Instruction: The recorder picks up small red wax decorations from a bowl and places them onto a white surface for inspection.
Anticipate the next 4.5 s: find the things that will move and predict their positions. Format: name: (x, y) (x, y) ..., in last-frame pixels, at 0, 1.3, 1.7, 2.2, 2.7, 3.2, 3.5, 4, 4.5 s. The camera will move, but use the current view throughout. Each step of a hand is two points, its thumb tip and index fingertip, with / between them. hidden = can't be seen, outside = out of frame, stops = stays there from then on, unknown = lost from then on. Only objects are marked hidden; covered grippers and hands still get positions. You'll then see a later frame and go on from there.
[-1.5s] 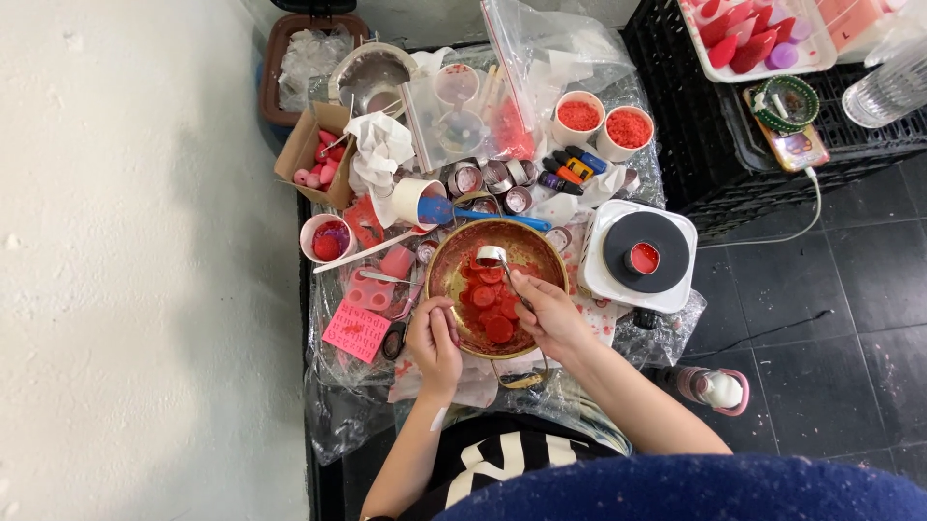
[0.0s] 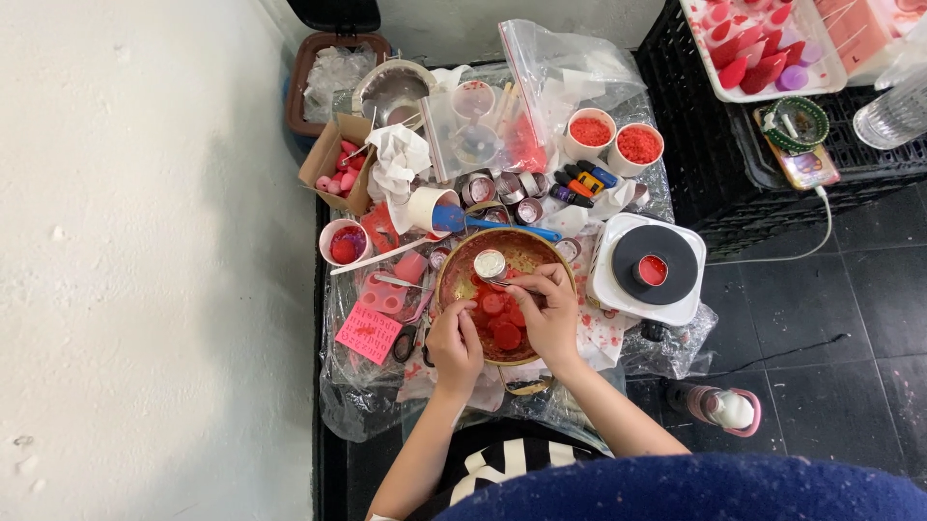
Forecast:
metal tweezers: (504, 282) hidden hidden hidden hidden (615, 291) (680, 290) (672, 283) (670, 285)
left hand: (465, 311)/(471, 304) (469, 313)/(476, 307) (467, 313)/(474, 307) (462, 295)/(459, 282) (498, 286)/(495, 257) (480, 308)/(480, 296) (492, 306)/(494, 297) stops
right hand: (510, 291)/(513, 283) (494, 196)/(503, 190) (513, 201)/(519, 191) (494, 283)/(483, 268) (509, 305)/(506, 295) (609, 293)/(614, 283) (677, 293)/(686, 285) (666, 285)/(676, 282) (672, 284)/(679, 284)

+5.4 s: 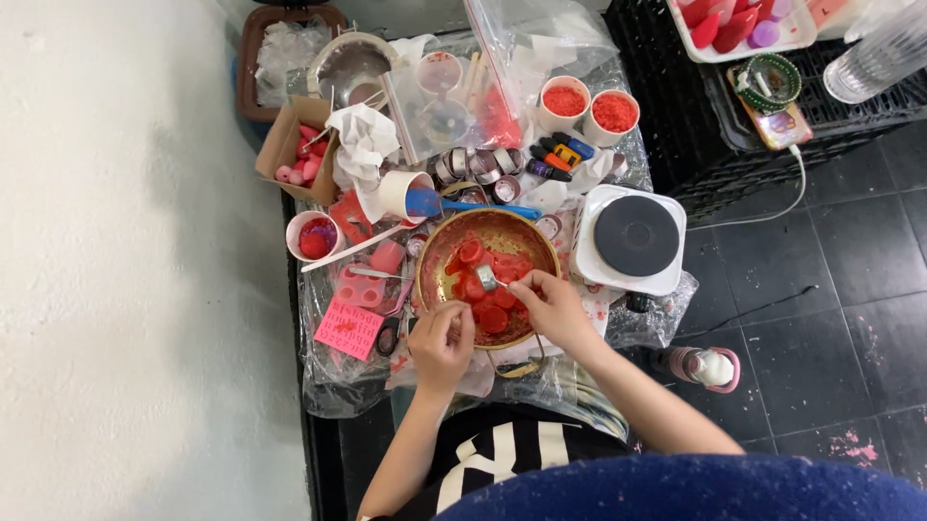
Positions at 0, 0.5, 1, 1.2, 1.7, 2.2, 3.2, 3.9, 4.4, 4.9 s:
small aluminium tealight cup: (487, 276) (484, 265) (491, 249) (492, 245) (504, 236) (507, 234) (496, 163) (502, 145) (512, 152) (512, 152)
metal tweezers: (504, 287) (506, 274) (519, 268) (522, 267) (530, 260) (532, 258) (511, 169) (514, 160) hidden hidden
left hand: (467, 308)/(464, 308) (471, 311)/(466, 322) (471, 310)/(465, 324) (472, 309)/(465, 326) (470, 309)/(463, 330) (469, 307)/(461, 333) (472, 309)/(464, 336) (472, 308)/(464, 331) (462, 298)/(461, 291) (492, 280)/(488, 259)
right hand: (513, 287)/(516, 296) (515, 271)/(516, 290) (526, 263)/(515, 276) (529, 259)/(515, 271) (537, 254)/(526, 263) (541, 252)/(528, 263) (508, 175)/(518, 178) (512, 169)/(517, 159) (492, 251)/(482, 243) (509, 301)/(494, 287)

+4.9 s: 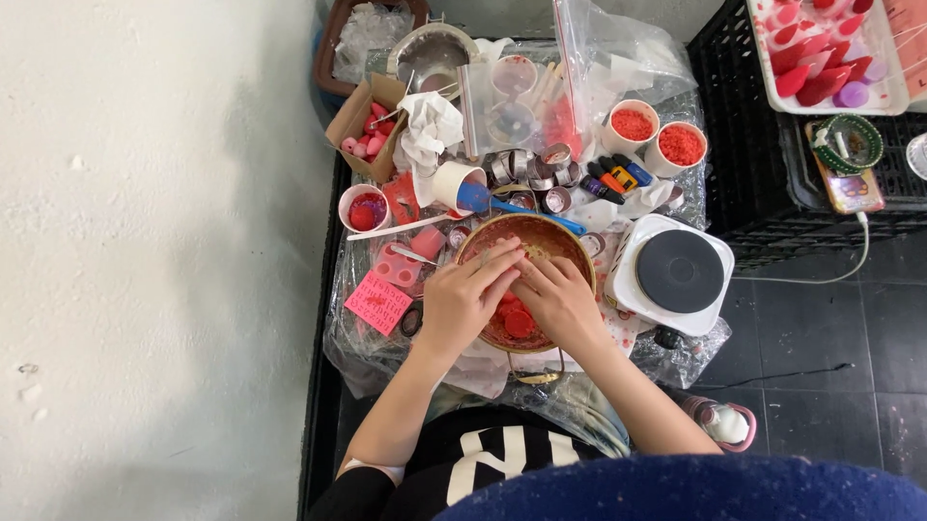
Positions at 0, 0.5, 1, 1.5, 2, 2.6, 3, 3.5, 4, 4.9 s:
metal tweezers: hidden hidden hidden hidden hidden hidden hidden hidden (534, 233) (545, 249)
left hand: (515, 270)/(516, 248) (519, 278)/(523, 260) (518, 281)/(517, 268) (512, 280)/(515, 268) (513, 276)/(510, 268) (511, 280)/(508, 271) (507, 279)/(508, 270) (532, 277)/(530, 262) (566, 278)/(555, 271) (571, 278)/(558, 275)

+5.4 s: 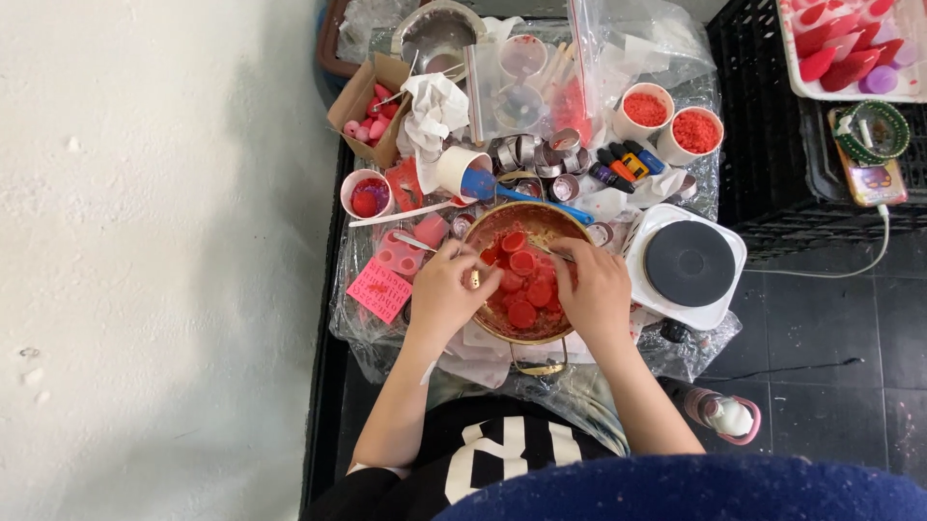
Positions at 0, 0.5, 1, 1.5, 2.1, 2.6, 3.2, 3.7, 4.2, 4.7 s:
metal tweezers: (547, 252) (577, 252) (571, 240) (564, 247) (552, 261) (552, 262) (544, 267) (554, 264) (568, 264) (592, 256)
left hand: (499, 275)/(481, 276) (503, 273)/(497, 269) (524, 287)/(520, 269) (526, 290)/(521, 281) (523, 279)/(504, 292) (518, 298)/(518, 291) (517, 308)/(513, 304) (512, 299)/(513, 295) (484, 277)/(473, 265) (430, 263)/(429, 257)
right hand: (553, 261)/(557, 249) (559, 259)/(563, 272) (563, 240)/(560, 277) (554, 247)/(550, 282) (541, 258)/(533, 285) (544, 262)/(543, 291) (541, 271)/(541, 299) (548, 262)/(550, 291) (550, 261)/(563, 269) (564, 252)/(570, 265)

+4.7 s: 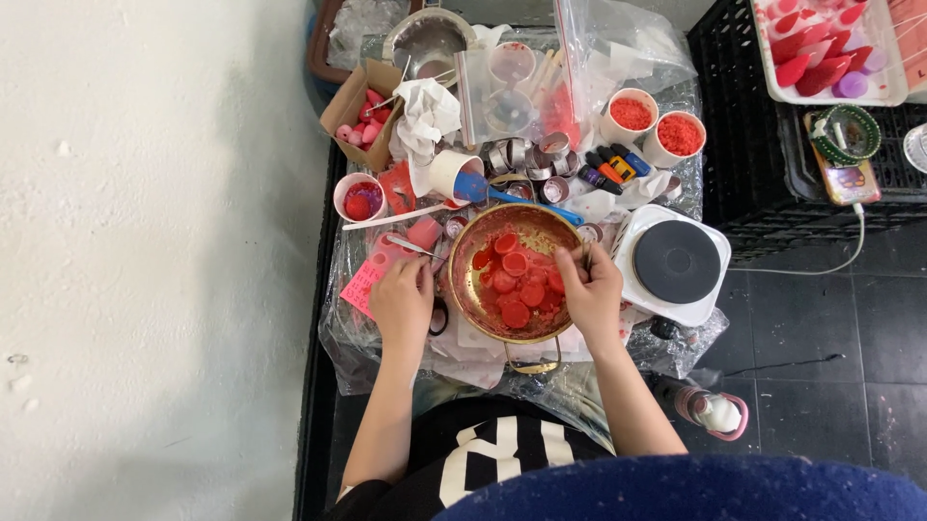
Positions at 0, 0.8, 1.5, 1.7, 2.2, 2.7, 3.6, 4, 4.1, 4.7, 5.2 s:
brass pot with red wax pieces: (519, 272) (519, 272) (520, 271) (521, 273) (516, 264) (529, 256) (693, 249) (704, 258) stops
metal tweezers: (587, 258) (435, 259) hidden hidden hidden hidden (436, 263) stops
left hand: (426, 266)/(424, 260) (415, 279)/(411, 259) (460, 282)/(445, 270) (458, 283)/(448, 270) (448, 275)/(440, 264) (476, 302)/(472, 271) (498, 323)/(499, 302) (494, 318)/(497, 300) (493, 317)/(495, 300) (400, 227)/(399, 217) (409, 201)/(400, 202)
right hand: (559, 253)/(565, 267) (449, 245)/(446, 225) (555, 313)/(584, 317) (555, 320)/(587, 313) (558, 306)/(595, 279) (586, 294)/(584, 271) (751, 300)/(765, 283) (766, 305)/(790, 282) (763, 305)/(794, 285) (625, 277)/(629, 246) (513, 267)/(517, 243)

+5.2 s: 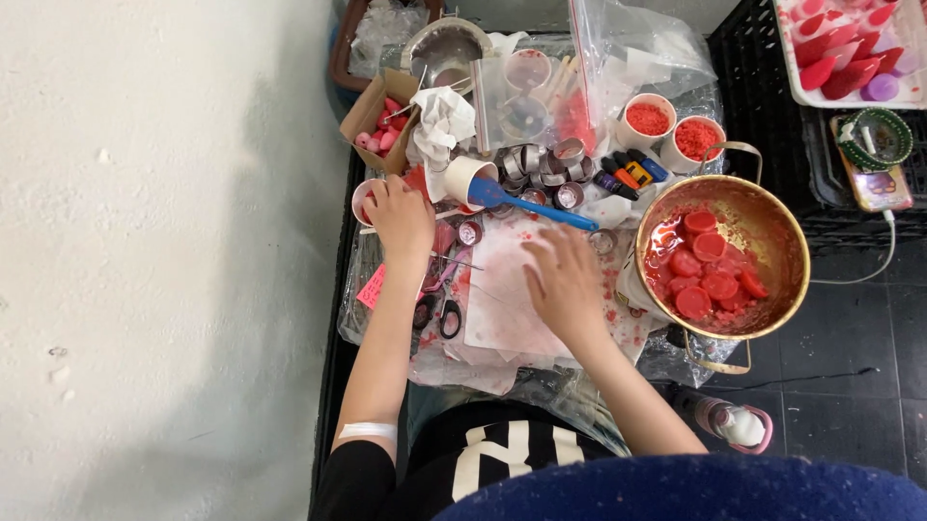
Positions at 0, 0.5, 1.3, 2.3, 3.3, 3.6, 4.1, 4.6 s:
red wax-coated plastic sheet: (417, 184) (464, 232) (505, 255) (521, 249) (514, 250) stops
left hand: (425, 203)/(416, 204) (436, 239)/(439, 238) (502, 259)/(492, 247) (513, 270)/(494, 248) (514, 269)/(514, 258) (516, 269)/(516, 261) (519, 272)/(519, 260) (513, 268)/(512, 261)
right hand: (528, 267)/(532, 243) (512, 285)/(510, 261) (539, 258)/(532, 252) (527, 267)/(528, 259) (524, 269)/(522, 262) stops

